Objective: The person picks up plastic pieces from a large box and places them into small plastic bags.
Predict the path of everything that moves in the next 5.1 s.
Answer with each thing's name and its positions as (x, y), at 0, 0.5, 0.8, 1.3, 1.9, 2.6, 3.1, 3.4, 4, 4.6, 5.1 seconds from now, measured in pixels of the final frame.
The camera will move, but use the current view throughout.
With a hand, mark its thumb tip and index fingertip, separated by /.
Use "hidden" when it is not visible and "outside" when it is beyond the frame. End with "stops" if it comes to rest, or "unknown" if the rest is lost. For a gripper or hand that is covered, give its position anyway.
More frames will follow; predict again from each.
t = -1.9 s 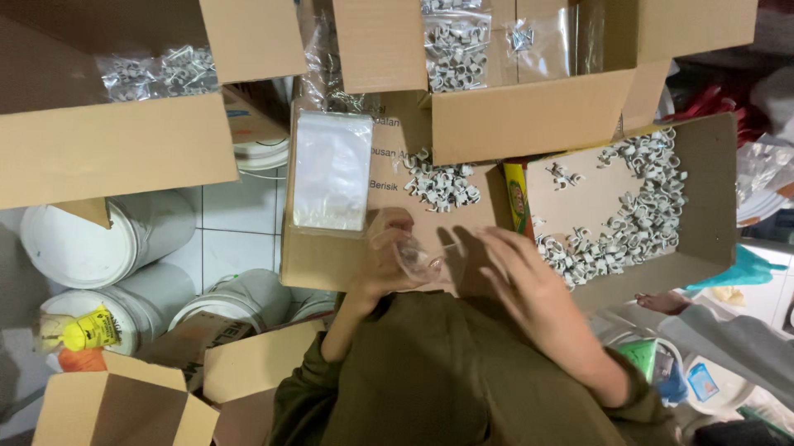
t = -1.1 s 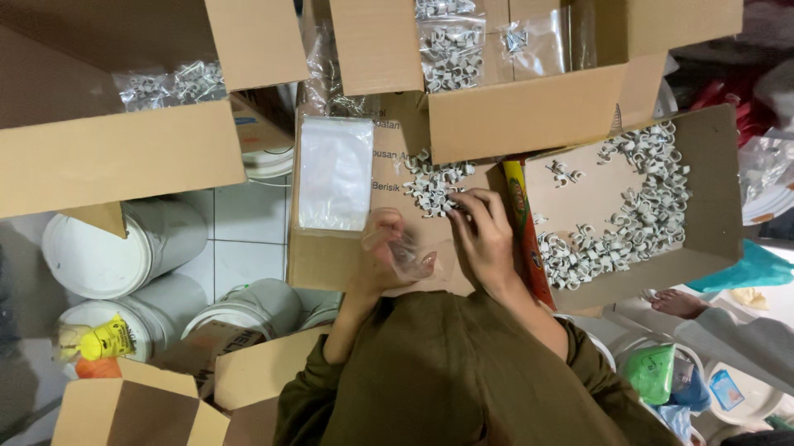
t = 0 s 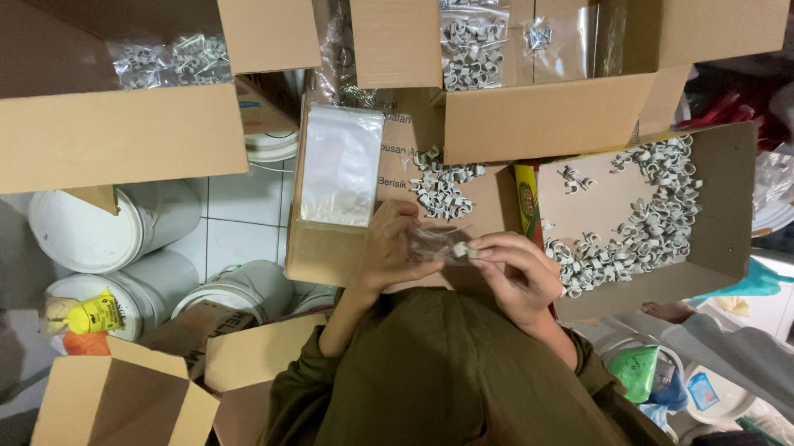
small clear plastic bag: (434, 245) (435, 243) (422, 249) (420, 246) (420, 247) (431, 246) (415, 246) stops
white plastic cable clips: hidden hidden (469, 213) (470, 218) (461, 216) (466, 255) hidden hidden hidden hidden hidden
white plastic cable clips: hidden hidden hidden hidden hidden hidden hidden (453, 204) (457, 213) (449, 217) (461, 225)
left hand: (445, 266)/(422, 231) (445, 265)/(418, 230) (434, 262)/(412, 229) (433, 262)/(409, 221) (434, 257)/(409, 226) (441, 265)/(413, 222) (432, 262)/(403, 220) (429, 265)/(403, 226) (430, 266)/(403, 223) (432, 265)/(406, 223) (433, 259)/(412, 234)
right hand: (476, 258)/(483, 251) (487, 234)/(485, 217) (467, 224)/(474, 201) (467, 221)/(479, 212) (466, 224)/(467, 209) (461, 265)/(471, 251) (458, 224)/(461, 200) (456, 213)/(456, 197) (455, 215)/(460, 201) (453, 222)/(456, 206) (463, 224)/(465, 213)

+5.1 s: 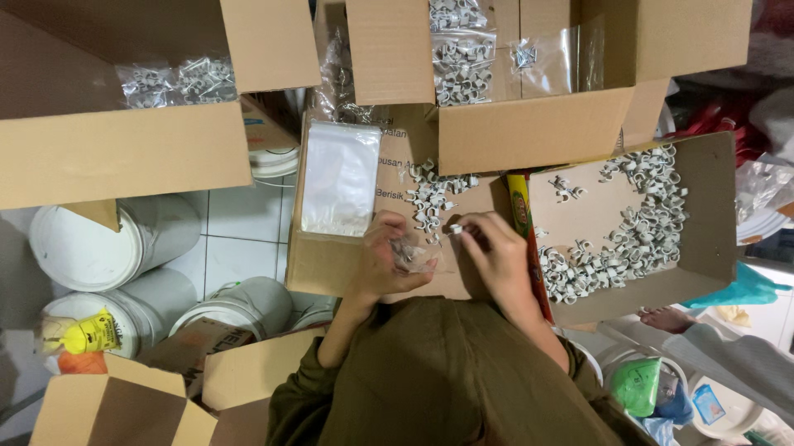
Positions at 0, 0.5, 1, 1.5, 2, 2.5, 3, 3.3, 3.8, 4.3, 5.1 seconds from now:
small clear plastic bag: (414, 255) (414, 255) (424, 254) (430, 249) (398, 257) (405, 260) (427, 256) (423, 256) (404, 260) (423, 253) (398, 260)
white plastic cable clips: (455, 229) (448, 241) (484, 257) hidden hidden hidden hidden hidden hidden hidden hidden
white plastic cable clips: hidden hidden hidden hidden (431, 229) (454, 230) (449, 263) hidden hidden hidden hidden
white plastic cable clips: hidden hidden hidden hidden hidden hidden hidden (430, 230) (429, 238) (489, 246) hidden
left hand: (429, 264)/(407, 240) (429, 264)/(402, 228) (434, 264)/(408, 239) (434, 268)/(408, 238) (424, 262)/(390, 233) (434, 264)/(405, 235) (438, 269)/(399, 232) (436, 268)/(411, 237) (423, 262)/(391, 243) (434, 268)/(409, 238) (416, 261)/(380, 243)
right hand: (458, 229)/(459, 218) (454, 248)/(456, 235) (492, 259)/(499, 247) (481, 250)/(475, 236) (432, 241)/(434, 221) (453, 234)/(455, 222) (464, 269)/(468, 258) (482, 243)/(481, 233) (431, 245)/(428, 230) (491, 244)/(496, 241) (433, 239)/(432, 213)

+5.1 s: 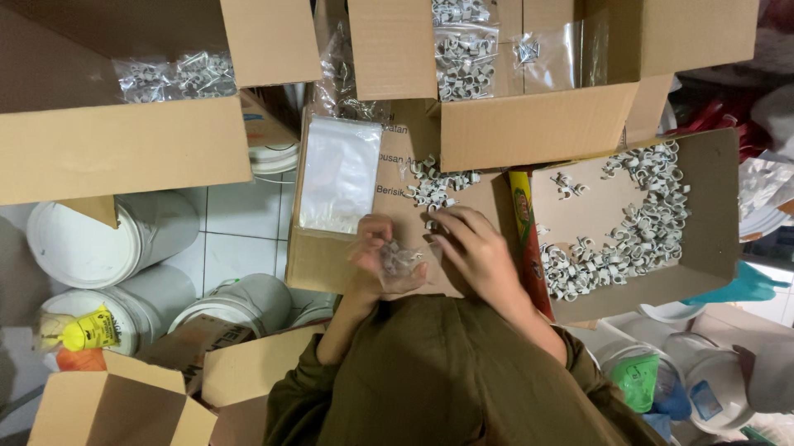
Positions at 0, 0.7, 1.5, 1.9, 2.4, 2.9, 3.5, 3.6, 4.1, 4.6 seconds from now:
small clear plastic bag: (399, 260) (418, 250) (428, 248) (376, 255) (400, 259) (404, 252) (403, 251) (404, 251) (409, 250) (411, 250)
white plastic cable clips: (431, 223) (451, 229) hidden hidden hidden hidden hidden hidden hidden hidden
left hand: (418, 261)/(381, 243) (433, 265)/(410, 234) (435, 266)/(410, 234) (404, 256)/(352, 233) (418, 266)/(383, 230) (427, 258)/(377, 227) stops
right hand: (435, 239)/(435, 213) (452, 239)/(457, 219) (484, 239)/(483, 228) (448, 212)/(450, 189) (444, 214)/(447, 197) (438, 219)/(439, 202) (427, 216)/(436, 196) (435, 213)/(440, 193) (449, 212)/(449, 195) (451, 212)/(451, 195)

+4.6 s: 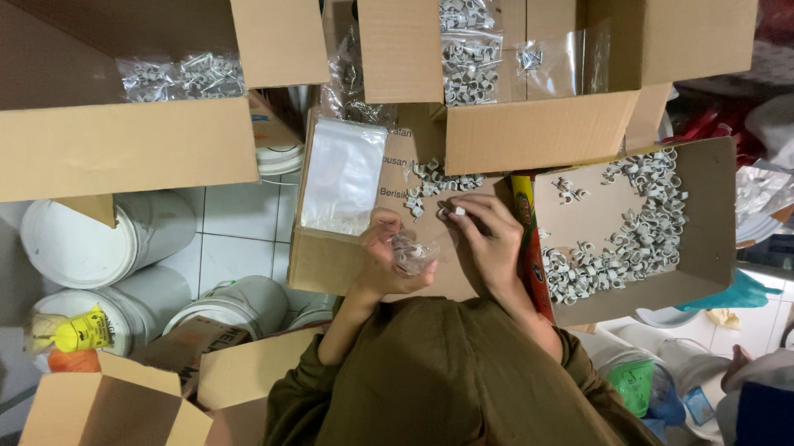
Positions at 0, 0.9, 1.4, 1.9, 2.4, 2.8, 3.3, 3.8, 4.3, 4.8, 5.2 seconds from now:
small clear plastic bag: (414, 253) (424, 249) (406, 261) (418, 254) (417, 249) (433, 232) (452, 234) (442, 238) (436, 233) (436, 233) (432, 243)
white plastic cable clip: (443, 213) (443, 213) (432, 212) (467, 248) hidden hidden hidden hidden hidden hidden hidden
left hand: (431, 262)/(385, 225) (440, 268)/(424, 239) (429, 269)/(381, 246) (427, 278)/(387, 229) (427, 276)/(384, 226) (456, 261)/(417, 211) (450, 249)/(448, 220) (453, 250)/(453, 225) (447, 246)/(439, 217) (445, 243)/(447, 220) (423, 259)/(435, 252)
right hand: (456, 216)/(456, 199) (459, 269)/(445, 244) (439, 230)/(436, 208) (466, 257)/(471, 253) (450, 272)/(456, 239) (457, 223)/(446, 211) (484, 213)/(473, 204) (465, 222)/(464, 214) (448, 234)/(450, 216) (459, 228)/(457, 221) (451, 259)/(443, 254)

